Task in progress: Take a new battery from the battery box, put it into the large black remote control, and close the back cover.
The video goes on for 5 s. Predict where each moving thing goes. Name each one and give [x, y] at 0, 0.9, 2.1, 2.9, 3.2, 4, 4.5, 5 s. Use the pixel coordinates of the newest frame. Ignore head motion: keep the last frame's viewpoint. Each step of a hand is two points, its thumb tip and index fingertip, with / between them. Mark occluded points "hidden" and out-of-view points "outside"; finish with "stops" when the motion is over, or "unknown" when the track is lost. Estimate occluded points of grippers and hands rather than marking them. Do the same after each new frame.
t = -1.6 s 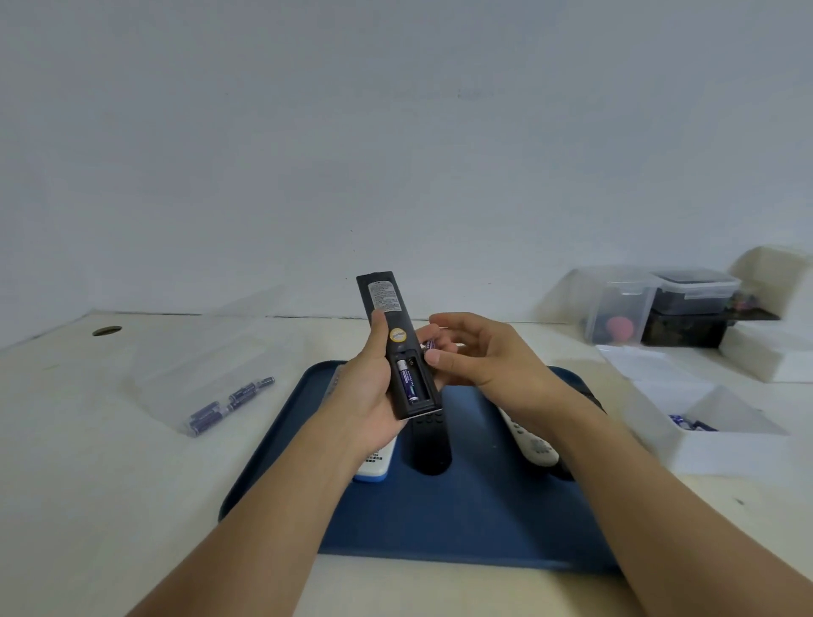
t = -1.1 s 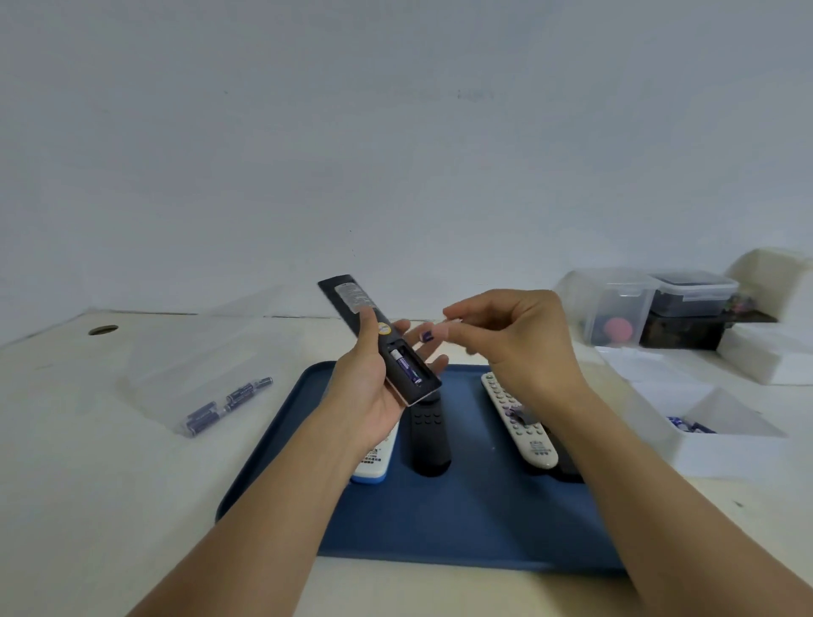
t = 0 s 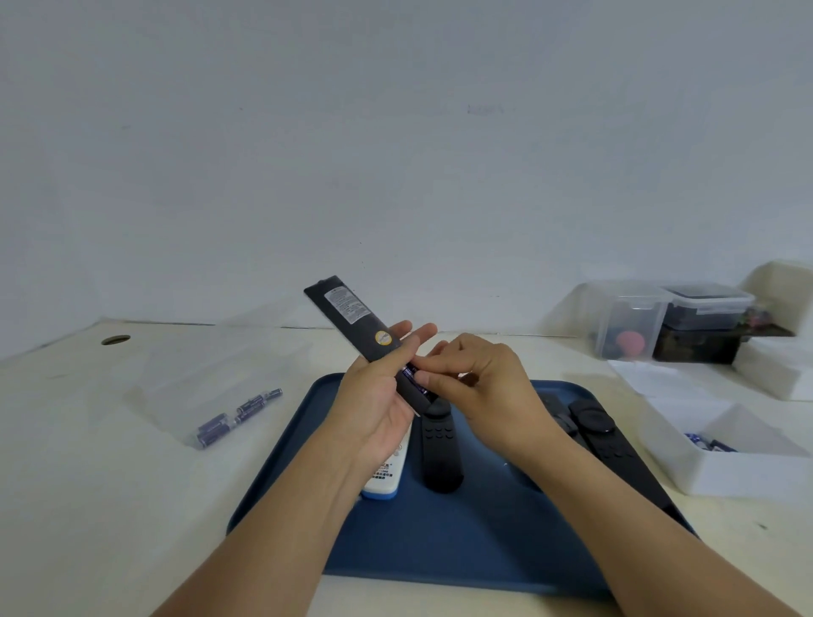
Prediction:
large black remote with white face: [370, 338] [341, 335] [338, 351] [450, 360] [436, 345] [441, 354] [464, 360] [498, 385]
purple battery: [413, 374] [393, 386] [388, 397] [465, 401] hidden hidden hidden hidden
small dark battery cover: [538, 431] [538, 431] [538, 431] [482, 375] [462, 384] [457, 391] [475, 400] hidden
left hand: [420, 334]/[418, 326] [398, 356]/[383, 328] [398, 339]/[408, 353] [421, 342]/[464, 353] [410, 332]/[469, 345] [422, 337]/[461, 357] [446, 342]/[483, 356] [454, 344]/[450, 355]
right hand: [419, 375]/[408, 357] [428, 361]/[425, 373] [492, 419]/[477, 382] [496, 398]/[491, 371] [472, 403]/[466, 378] [457, 420]/[447, 374] [468, 432]/[469, 373] [497, 392]/[485, 397]

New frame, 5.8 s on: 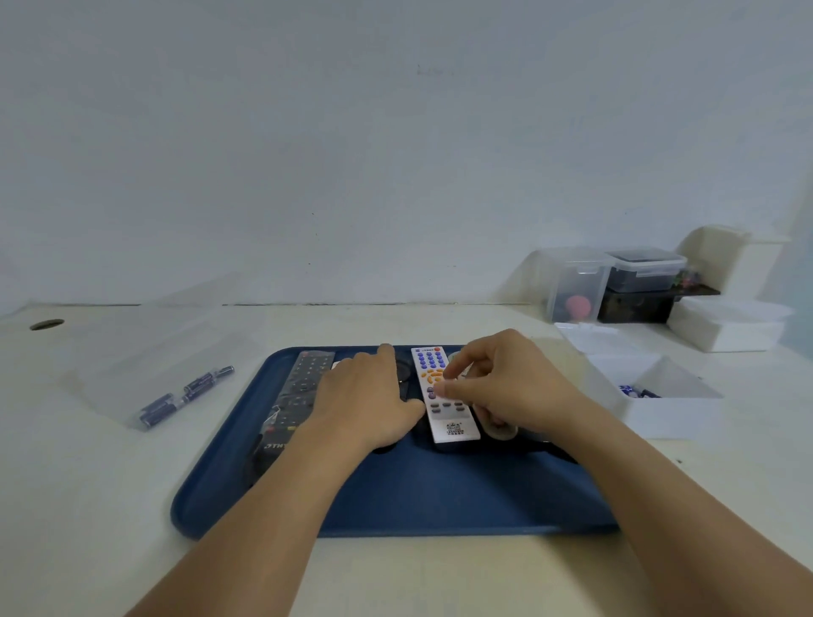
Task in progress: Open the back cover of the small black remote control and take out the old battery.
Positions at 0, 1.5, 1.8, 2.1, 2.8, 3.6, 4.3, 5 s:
large black remote with white face: [443, 396] [452, 409] stops
small black remote: [404, 388] [470, 343] [433, 331] [431, 346] [451, 359] [440, 322] [432, 319] [454, 322]
long black back cover: hidden [469, 338] [488, 331] [481, 380] [471, 384] stops
black and gold battery: hidden hidden [443, 308] [438, 305] [462, 311] hidden hidden hidden
left hand: [420, 392]/[391, 363] [460, 351]/[469, 360] [436, 329]/[440, 349] [427, 328]/[441, 339] [458, 330]/[454, 351] [450, 325]/[446, 350] [445, 327]/[441, 349] [457, 329]/[457, 351]
right hand: [435, 388]/[449, 383] [473, 308]/[475, 297] [515, 298]/[512, 306] [495, 353]/[510, 356] [465, 318]/[473, 307] [457, 314]/[458, 300] [459, 301]/[455, 296] [468, 298]/[468, 290]

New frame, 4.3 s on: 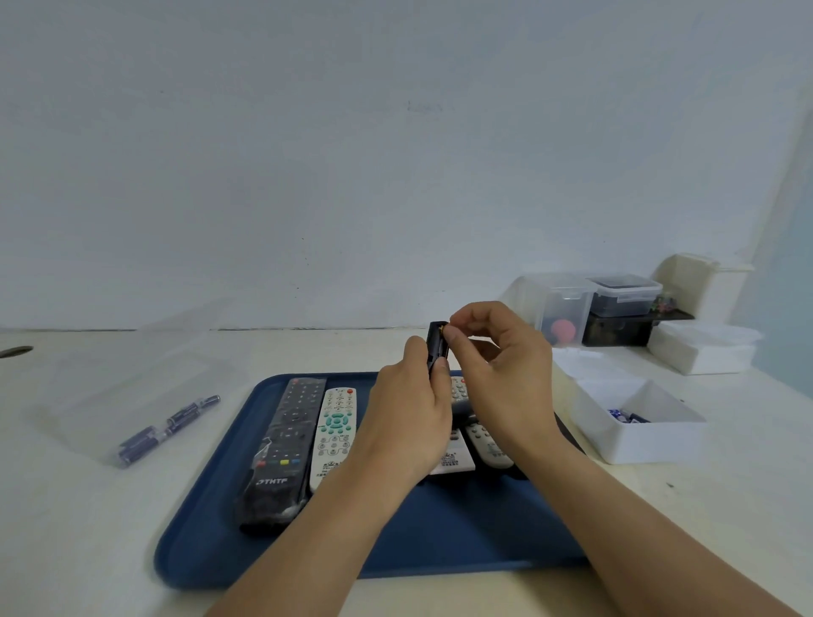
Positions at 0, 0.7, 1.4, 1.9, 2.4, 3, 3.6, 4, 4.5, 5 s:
small black remote: [436, 352] [445, 357] [437, 356] [428, 395] [414, 328] [402, 336] [400, 337] [402, 343] [404, 334] [398, 340]
black and gold battery: hidden hidden [451, 337] hidden hidden [467, 374] [456, 376] [455, 369] stops
black and gold battery: hidden hidden hidden [454, 368] [410, 368] [410, 367] hidden hidden hidden hidden
left hand: [441, 355]/[438, 378] [453, 357]/[453, 380] [448, 344]/[447, 366] [446, 349]/[467, 370] [403, 321]/[434, 316] [399, 333]/[413, 304] [402, 339]/[404, 305] [402, 343]/[404, 309] [404, 337]/[413, 307] [399, 343]/[406, 313]
right hand: [454, 330]/[451, 325] [463, 326]/[464, 320] [457, 320]/[463, 316] [462, 318]/[459, 346] [411, 364]/[445, 386] [424, 365]/[426, 368] [419, 366]/[408, 362] [418, 365]/[414, 363] [413, 365]/[414, 352] [418, 359]/[408, 352]

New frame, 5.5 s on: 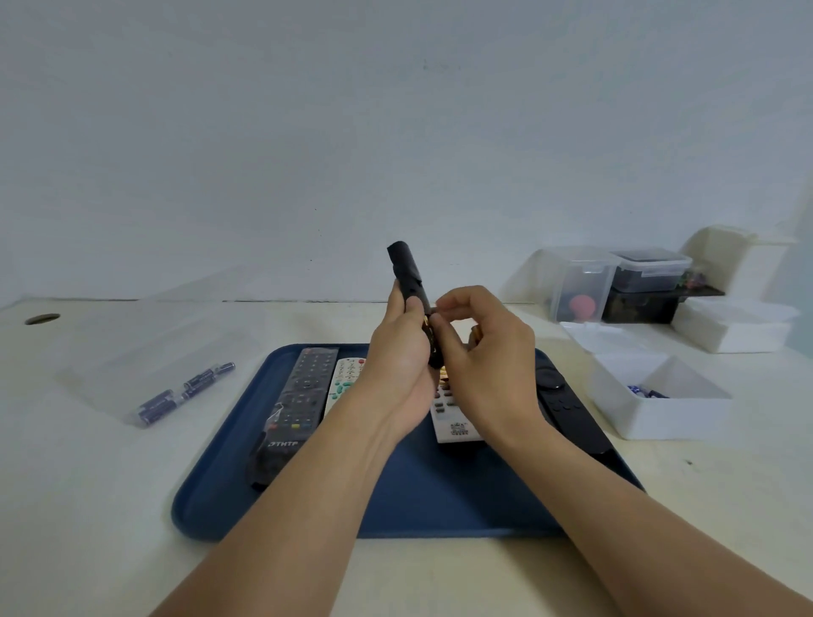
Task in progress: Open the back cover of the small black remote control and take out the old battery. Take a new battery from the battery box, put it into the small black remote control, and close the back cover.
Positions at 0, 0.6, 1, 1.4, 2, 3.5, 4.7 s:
small black remote: [415, 302] [420, 302] [407, 300] [408, 301] [417, 301] [454, 318] [52, 341]
clear plastic battery box: [159, 361] [159, 361] [159, 361] [159, 361] [159, 361] [159, 361] [181, 363]
left hand: [416, 301]/[417, 265] [418, 304]/[427, 274] [410, 313]/[411, 277] [411, 312]/[414, 276] [423, 318]/[435, 283] [449, 320]/[466, 296] [127, 350]/[90, 380]
right hand: [439, 316]/[437, 306] [433, 321]/[424, 323] [426, 321]/[409, 333] [428, 319]/[412, 327] [436, 319]/[433, 336] [629, 326]/[629, 322] [252, 351]/[228, 368]

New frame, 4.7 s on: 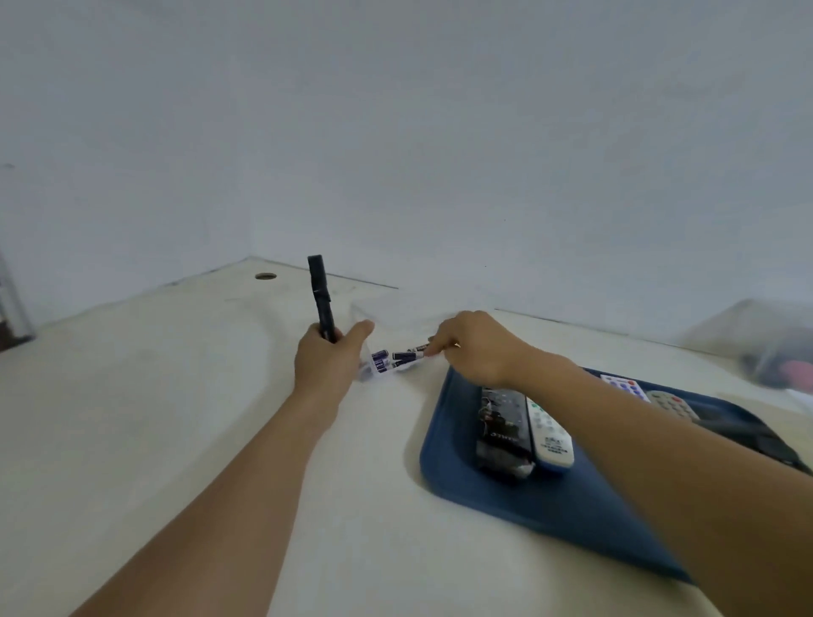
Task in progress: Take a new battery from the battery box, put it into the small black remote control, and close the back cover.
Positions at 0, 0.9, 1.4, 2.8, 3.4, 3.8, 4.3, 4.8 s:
small black remote: [323, 303] [319, 298] [320, 298] [274, 301] [598, 325] [620, 336] [634, 342] [618, 331]
clear plastic battery box: [398, 341] [397, 340] [394, 339] [381, 352] stops
purple battery: hidden hidden [406, 367] [538, 334] [660, 346] [656, 356] [639, 366] [621, 373]
purple battery: hidden hidden hidden [551, 354] [676, 363] [682, 368] [690, 354] [665, 365]
left hand: [366, 321]/[341, 339] [379, 312]/[345, 332] [358, 299]/[345, 331] [311, 334]/[317, 338] [598, 328]/[624, 328] [626, 349]/[649, 341] [620, 351]/[651, 356] [614, 334]/[642, 340]
right hand: [458, 345]/[430, 354] [410, 360]/[414, 362] [414, 358]/[403, 363] [536, 342]/[520, 337] [675, 347]/[667, 341] [671, 352]/[684, 349] [657, 352]/[652, 344] [621, 373]/[619, 358]

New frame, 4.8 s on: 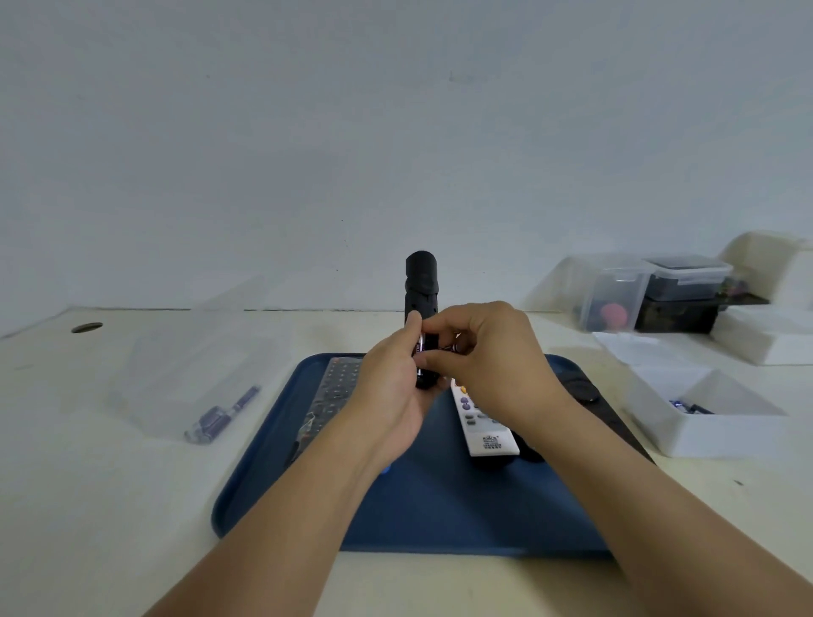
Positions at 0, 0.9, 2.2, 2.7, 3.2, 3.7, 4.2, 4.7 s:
small black remote: [422, 315] [420, 325] [418, 314] [425, 322] [425, 321] [436, 311] [431, 312] [444, 313]
long black back cover: [515, 395] [515, 395] [515, 395] [518, 397] [514, 393] [461, 346] [435, 341] [445, 341]
purple battery: [457, 341] [463, 329] [441, 358] [441, 357] [444, 364] hidden hidden hidden
left hand: [418, 319]/[446, 319] [417, 328]/[441, 325] [431, 329]/[448, 303] [443, 338]/[449, 322] [442, 336]/[448, 321] [433, 324]/[461, 298] [431, 316]/[454, 294] [445, 317]/[466, 300]
right hand: [421, 358]/[415, 343] [470, 307]/[456, 294] [434, 341]/[446, 329] [520, 412]/[492, 377] [510, 414]/[487, 377] [466, 324]/[449, 317] [446, 324]/[438, 324] [446, 314]/[435, 326]

